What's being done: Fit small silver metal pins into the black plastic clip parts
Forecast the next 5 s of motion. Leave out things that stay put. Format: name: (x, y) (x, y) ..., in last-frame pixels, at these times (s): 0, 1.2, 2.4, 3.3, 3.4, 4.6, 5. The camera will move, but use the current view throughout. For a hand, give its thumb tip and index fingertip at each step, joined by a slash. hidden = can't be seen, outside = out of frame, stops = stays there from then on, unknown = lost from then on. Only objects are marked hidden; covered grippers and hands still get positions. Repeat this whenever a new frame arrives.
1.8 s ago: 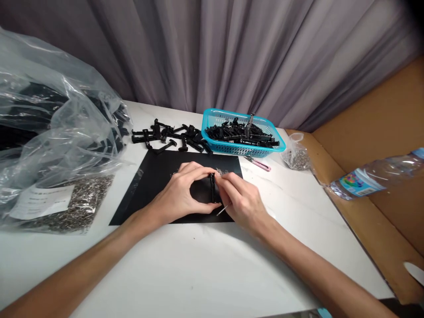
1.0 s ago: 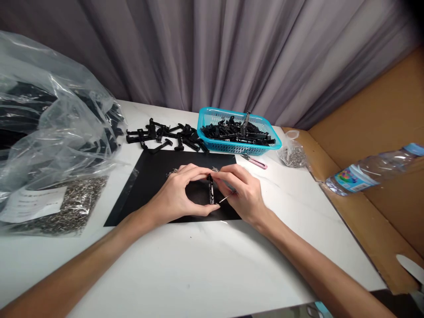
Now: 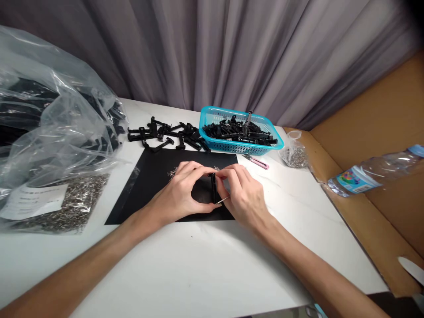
thin metal tweezers: (223, 201) (223, 201) (238, 196) (232, 207) (228, 209) (221, 181) (221, 182)
left hand: (215, 200)/(217, 175) (217, 196)/(217, 173) (220, 203)/(220, 174) (217, 200)/(218, 175) (217, 200)/(218, 176) (217, 213)/(215, 183) (218, 214)/(216, 180)
right hand: (221, 176)/(218, 178) (222, 179)/(217, 182) (221, 178)/(221, 179) (221, 185)/(218, 192) (221, 185)/(216, 191) (224, 171)/(218, 182) (223, 172)/(215, 185)

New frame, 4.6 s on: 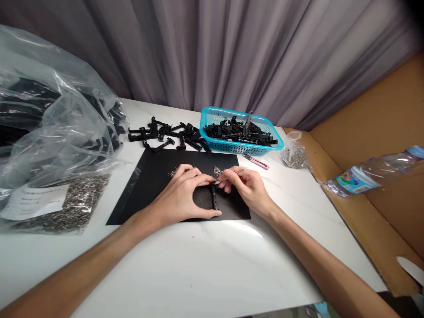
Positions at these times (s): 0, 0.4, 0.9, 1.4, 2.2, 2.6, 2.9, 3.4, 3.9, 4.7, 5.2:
black plastic clip part: (214, 196) (213, 196) (214, 194) (206, 171) (199, 150) (198, 156) (200, 159) (207, 161) (204, 167) hidden hidden
thin metal tweezers: (222, 181) (222, 182) (244, 170) hidden hidden hidden hidden hidden hidden hidden hidden
left hand: (218, 214)/(215, 183) (218, 214)/(217, 181) (217, 210)/(214, 181) (199, 174)/(191, 162) (162, 155)/(161, 145) (166, 155)/(170, 146) (162, 150)/(158, 139) (173, 133)/(160, 121) (177, 139)/(171, 130) (174, 155)/(173, 155) (167, 151)/(159, 155)
right hand: (225, 171)/(219, 182) (224, 173)/(216, 186) (239, 163)/(232, 182) (216, 176)/(210, 172) (201, 162)/(197, 151) (203, 161)/(203, 164) (210, 161)/(208, 163) (217, 164)/(214, 164) (215, 166)/(212, 167) (199, 176)/(196, 173) (176, 194)/(169, 175)

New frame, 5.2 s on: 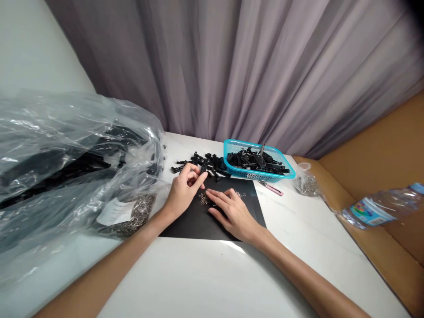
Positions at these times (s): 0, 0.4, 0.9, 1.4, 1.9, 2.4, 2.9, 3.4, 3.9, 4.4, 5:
black plastic clip part: (199, 173) (198, 174) (197, 187) (200, 188) (196, 181) (195, 182) (192, 181) (206, 188) (210, 193) (217, 189) (217, 191)
left hand: (207, 174)/(200, 176) (205, 175)/(199, 177) (210, 196)/(201, 193) (211, 194)/(202, 193) (209, 184)/(204, 184) (204, 184)/(198, 185) (203, 181)/(199, 182) (217, 182)/(215, 189) (218, 184)/(218, 177) (221, 183)/(221, 178) (221, 184)/(223, 187)
right hand: (211, 209)/(205, 192) (211, 212)/(203, 195) (217, 206)/(210, 189) (219, 209)/(212, 201) (220, 208)/(215, 200) (214, 217)/(206, 200) (219, 210)/(212, 201) (224, 208)/(219, 204) (225, 209)/(222, 207) (229, 215)/(220, 209) (235, 201)/(229, 201)

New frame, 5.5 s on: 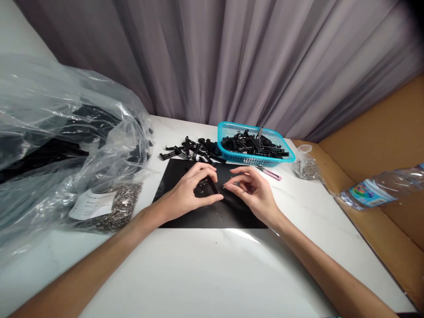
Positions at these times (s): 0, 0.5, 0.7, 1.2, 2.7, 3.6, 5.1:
thin metal tweezers: hidden (239, 204) (238, 208) (236, 212) (233, 208) (234, 207) (238, 191)
left hand: (220, 195)/(216, 185) (217, 200)/(218, 172) (215, 199)/(221, 172) (214, 198)/(224, 172) (213, 196)/(226, 172) (215, 192)/(225, 167) (215, 195)/(224, 167)
right hand: (228, 185)/(231, 173) (223, 195)/(224, 181) (224, 196)/(222, 183) (226, 197)/(219, 188) (223, 200)/(220, 187) (230, 193)/(228, 184) (224, 196)/(228, 180)

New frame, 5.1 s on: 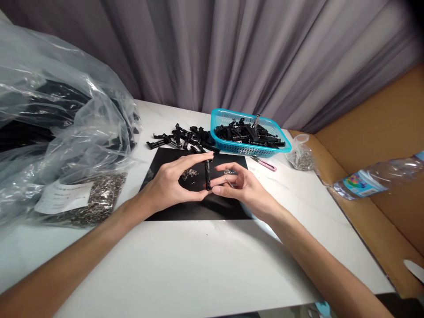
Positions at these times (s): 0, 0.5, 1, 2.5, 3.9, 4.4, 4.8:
black plastic clip part: (207, 175) (207, 179) (204, 174) (202, 173) (199, 166) stops
thin metal tweezers: (229, 183) (234, 179) (235, 175) (238, 172) (252, 164) (250, 165) (249, 166)
left hand: (205, 187)/(215, 156) (206, 187)/(215, 163) (206, 188)/(210, 157) (205, 185)/(206, 156) (203, 176)/(200, 151) (205, 178)/(203, 153) (205, 178)/(204, 153)
right hand: (213, 188)/(219, 171) (208, 193)/(216, 177) (234, 168)/(219, 179) (244, 160)/(230, 176) (239, 169)/(235, 171) (234, 173)/(232, 176) (232, 175)/(224, 172)

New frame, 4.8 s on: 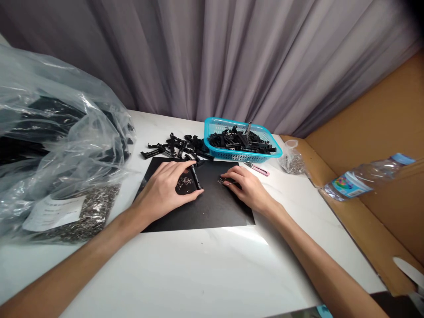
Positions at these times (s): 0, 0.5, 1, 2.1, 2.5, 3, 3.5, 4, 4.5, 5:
black plastic clip part: (195, 178) (196, 178) (197, 178) (198, 180) (198, 181) (197, 180) (203, 187) (206, 194) (207, 196) (208, 197)
thin metal tweezers: (244, 173) (242, 174) hidden (243, 168) (242, 171) (242, 174) (242, 177) (237, 182) stops
left hand: (201, 187)/(199, 163) (201, 187)/(200, 163) (202, 188)/(200, 164) (202, 190)/(201, 166) (201, 190)/(202, 166) (201, 189)/(202, 166) (205, 200)/(206, 172) (207, 209)/(210, 179) (208, 209)/(212, 181) (211, 213)/(214, 184)
right hand: (227, 182)/(220, 180) (230, 173)/(227, 172) (228, 179)/(223, 177) (234, 168)/(230, 169) (227, 174)/(222, 165) (220, 174)/(218, 171) (231, 176)/(225, 175) (225, 182)/(220, 184) (220, 185)/(217, 187) (219, 183)/(217, 182)

